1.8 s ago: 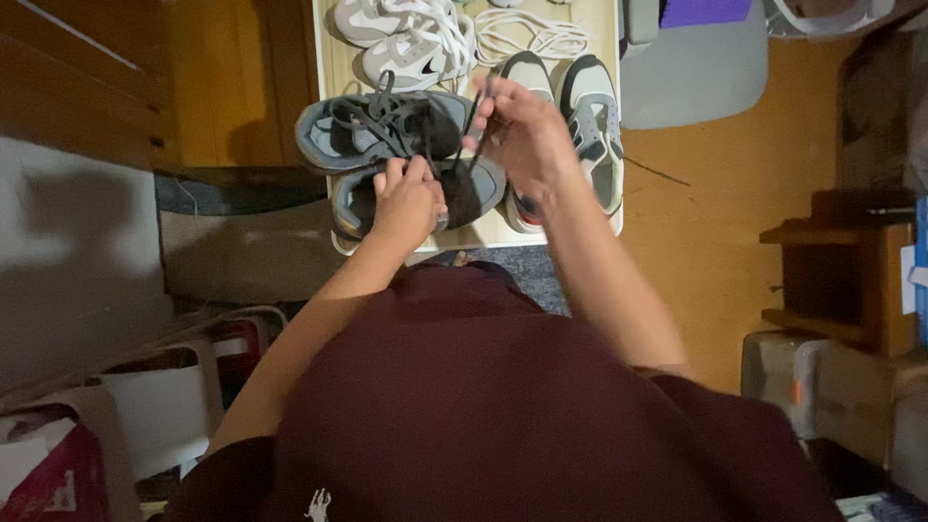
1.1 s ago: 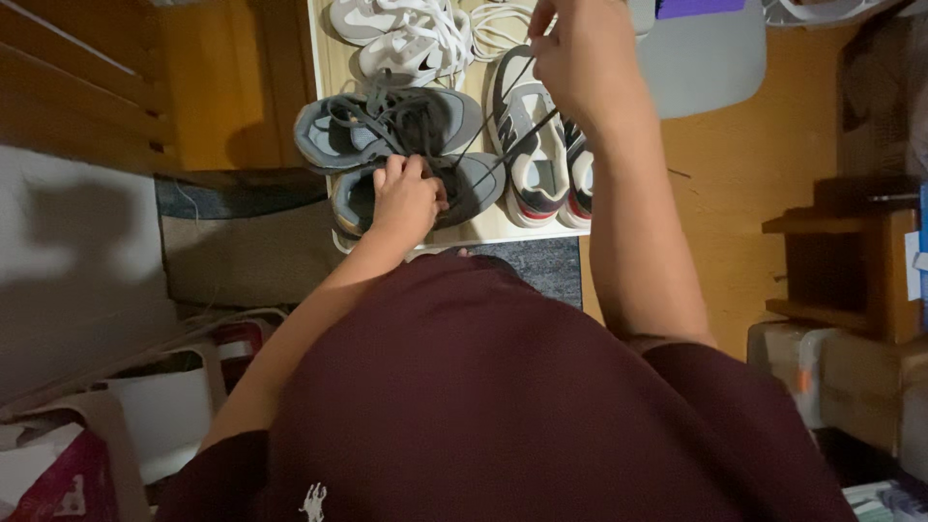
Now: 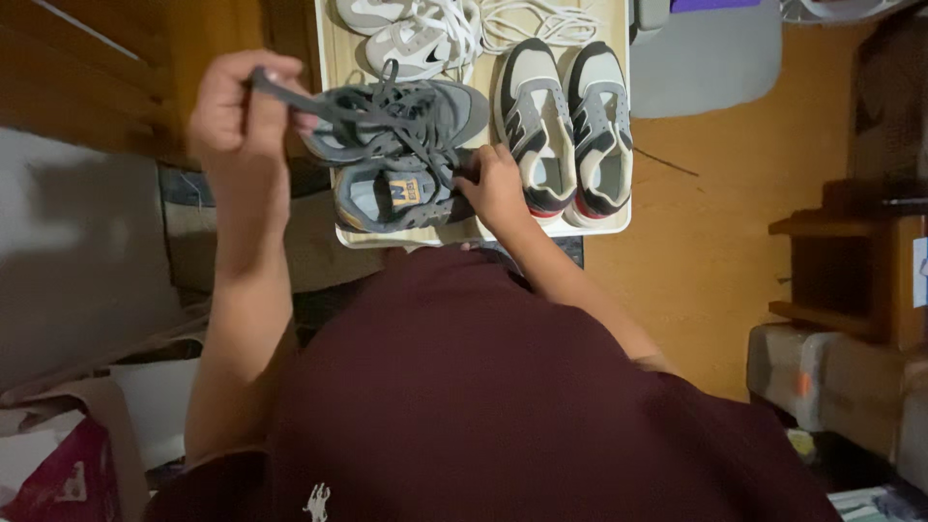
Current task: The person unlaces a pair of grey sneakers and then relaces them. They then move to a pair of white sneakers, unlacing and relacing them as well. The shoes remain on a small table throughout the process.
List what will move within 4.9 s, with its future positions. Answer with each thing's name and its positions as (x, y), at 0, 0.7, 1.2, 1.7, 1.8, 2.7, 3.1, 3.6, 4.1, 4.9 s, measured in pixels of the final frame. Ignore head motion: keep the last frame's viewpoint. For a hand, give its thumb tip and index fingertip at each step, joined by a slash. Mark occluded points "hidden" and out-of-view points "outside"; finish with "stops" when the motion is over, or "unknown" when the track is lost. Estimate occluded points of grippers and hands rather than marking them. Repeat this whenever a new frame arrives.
dark grey shoelace: (355, 123) (478, 169) (575, 117) (675, 158) (688, 163) (531, 149) (530, 164) (563, 164) (406, 108) (352, 170)
dark grey shoelace: (402, 107) (402, 107) (402, 107) (402, 107) (402, 107) (402, 107) (402, 107) (402, 107) (402, 107) (386, 97)
left hand: (286, 70)/(298, 67) (455, 215)/(452, 155) (454, 211)/(445, 156) (455, 212)/(448, 156) (456, 213)/(449, 156) (454, 213)/(453, 156) (456, 211)/(454, 155) (485, 230)/(484, 75) (405, 145)/(403, 138) (384, 146)/(377, 127)
right hand: (460, 182)/(476, 168) (494, 154)/(493, 158) (673, 83)/(674, 104) unknown

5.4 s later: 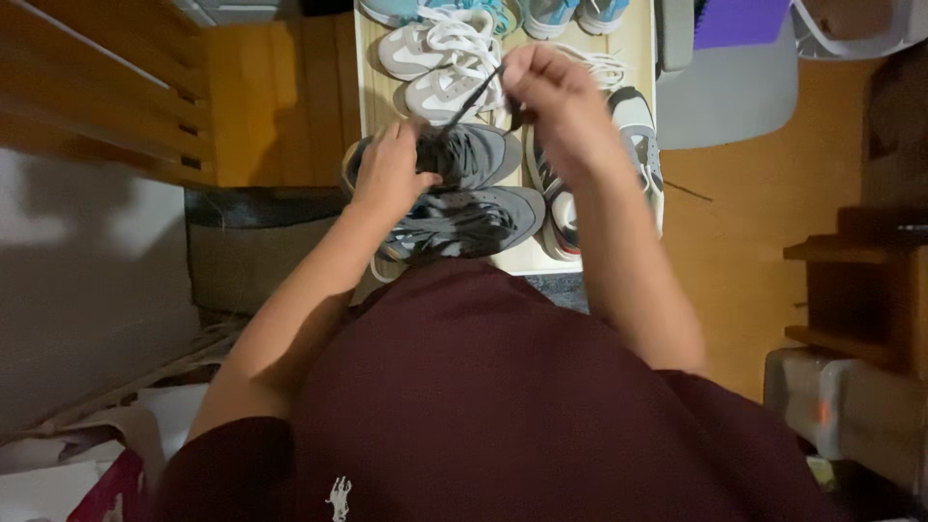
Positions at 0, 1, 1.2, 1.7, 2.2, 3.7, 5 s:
dark grey shoelace: (464, 113) (385, 122) (401, 147) (424, 149) (413, 144) (432, 147) (426, 140)
left hand: (436, 178)/(421, 126) (361, 55)/(369, 46) (377, 105)/(367, 78) (412, 110)/(407, 116) (373, 68)/(368, 48) (418, 157)/(408, 177) (395, 147)/(414, 130)
right hand: (504, 80)/(505, 83) (419, 165)/(426, 160) (419, 166)/(420, 164) (435, 168)/(427, 159) (439, 158)/(438, 152) (447, 131)/(432, 116) (441, 144)/(442, 148)

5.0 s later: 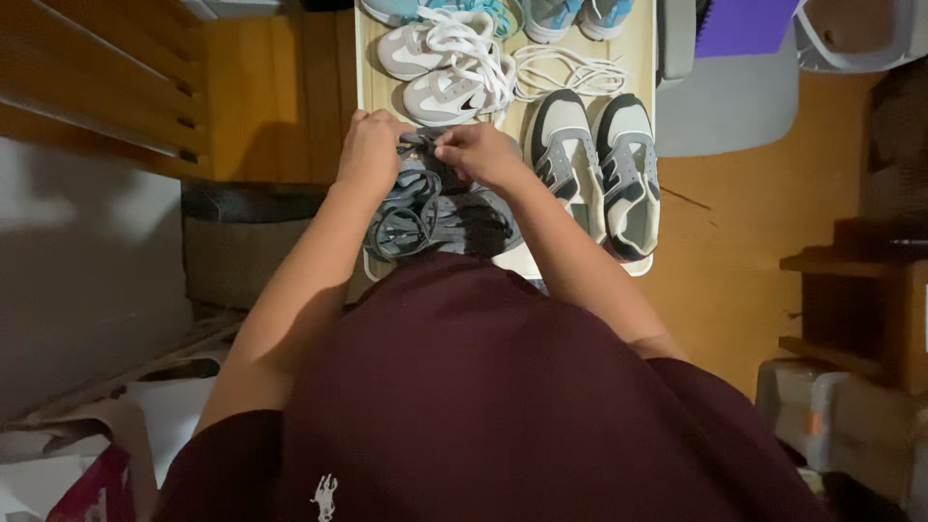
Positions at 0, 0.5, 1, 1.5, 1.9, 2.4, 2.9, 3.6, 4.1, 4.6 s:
dark grey shoelace: (423, 144) (441, 142) (468, 144) (448, 126) (437, 153) (363, 126) (433, 158) (443, 140) (454, 154) (447, 140)
left hand: (392, 149)/(411, 133) (391, 147)/(413, 133) (417, 151)/(427, 133) (432, 116)/(455, 101) (413, 142)/(425, 132) (233, 82)/(247, 74) (443, 174)/(435, 137) (443, 177)/(434, 171) (451, 147)/(449, 144) (442, 176)/(438, 168)
right hand: (438, 148)/(439, 152) (471, 149)/(453, 152) (482, 152)/(455, 140) (465, 173)/(435, 136) (466, 169)/(449, 148) (455, 180)/(432, 162) (446, 172)/(436, 151) (455, 156)/(460, 135) (438, 183)/(442, 164) (453, 151)/(467, 153)

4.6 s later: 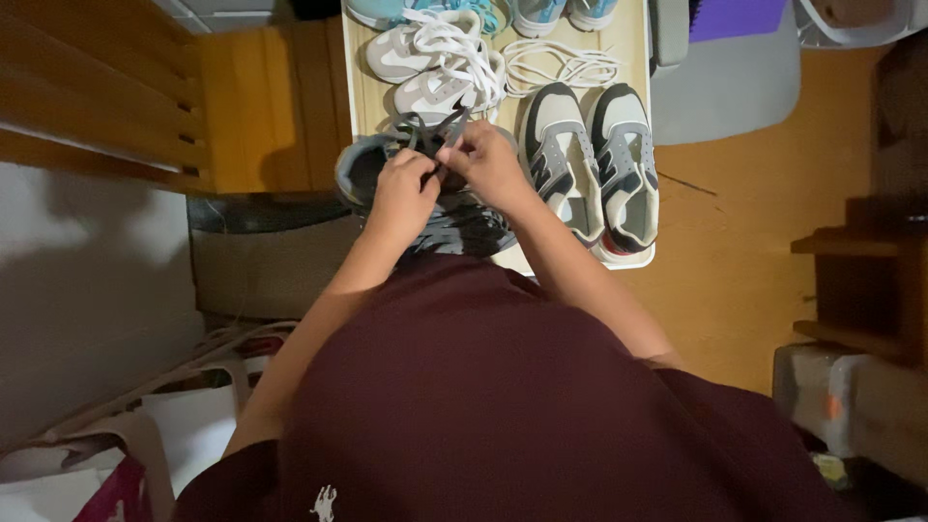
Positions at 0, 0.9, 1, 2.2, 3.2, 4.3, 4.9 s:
dark grey shoelace: (438, 141) (429, 139) (412, 140) (435, 147) (452, 145) (456, 156) (440, 143)
left hand: (435, 177)/(430, 169) (426, 107)/(427, 114) (397, 109)/(405, 119) (413, 153)/(429, 139) (442, 146)/(448, 142) (456, 152)/(460, 143) (418, 140)/(433, 134)
right hand: (445, 151)/(459, 153) (439, 180)/(437, 173) (449, 171)/(444, 164) (441, 147)/(447, 141) (441, 151)/(440, 139) (445, 154)/(439, 145) (458, 155)/(454, 138)

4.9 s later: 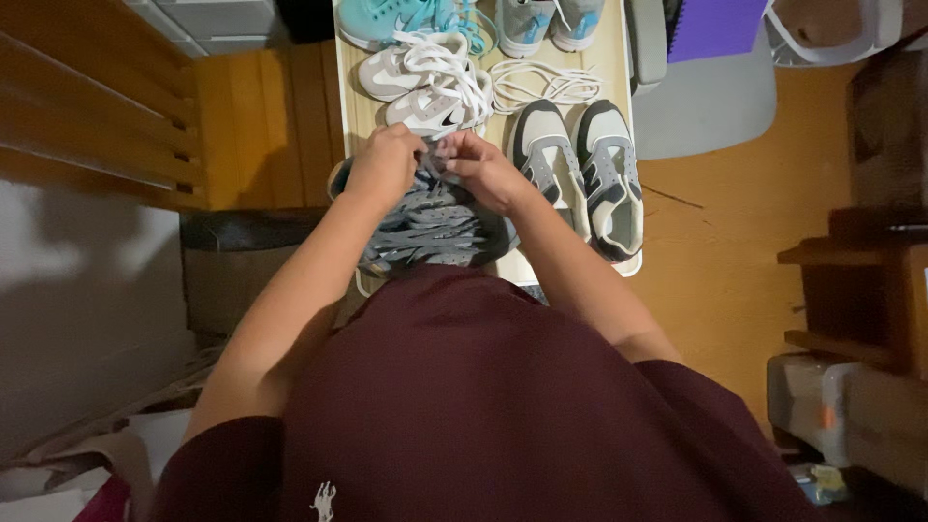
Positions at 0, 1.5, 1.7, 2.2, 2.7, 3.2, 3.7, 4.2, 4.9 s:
dark grey shoelace: (431, 157) (459, 138) (442, 149) (339, 184) (428, 169) (443, 168) (439, 172) (444, 147) (442, 150)
left hand: (409, 154)/(424, 148) (411, 155)/(425, 143) (421, 141)/(437, 115) (248, 101)/(259, 129) (413, 184)/(411, 160) (437, 194)/(430, 185) (449, 157)/(442, 148) (438, 182)/(430, 177) (440, 204)/(431, 173)
right hand: (448, 168)/(444, 152) (457, 109)/(457, 113) (439, 129)/(436, 124) (444, 173)/(444, 168) (430, 175)/(440, 175) (457, 146)/(451, 147) (436, 186)/(437, 178) (452, 156)/(454, 155) (440, 173)/(447, 173)

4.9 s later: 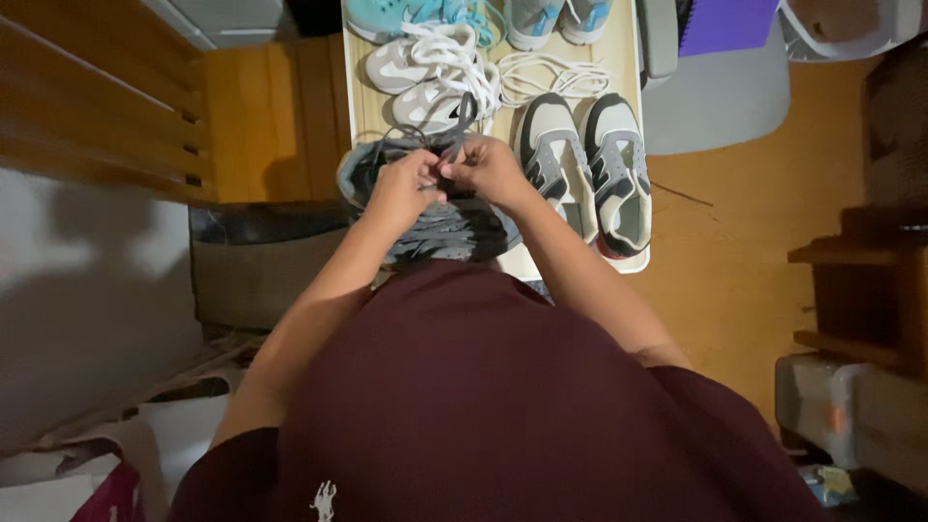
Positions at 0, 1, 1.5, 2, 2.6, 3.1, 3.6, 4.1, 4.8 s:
dark grey shoelace: (447, 145) (438, 141) (421, 131) (333, 148) (445, 153) (450, 148) (457, 155) (466, 156) (475, 167)
left hand: (444, 199)/(436, 169) (444, 170)/(436, 168) (324, 74)/(336, 84) (186, 141)/(207, 147) (435, 149)/(435, 120) (438, 151)/(447, 144) (443, 164)/(456, 146) (440, 154)/(443, 146) (436, 168)/(451, 135)
right hand: (444, 169)/(452, 169) (441, 188)/(438, 166) (458, 170)/(454, 162) (442, 157)/(449, 147) (444, 154)/(448, 152) (464, 160)/(458, 154) (452, 154)/(447, 151) stops

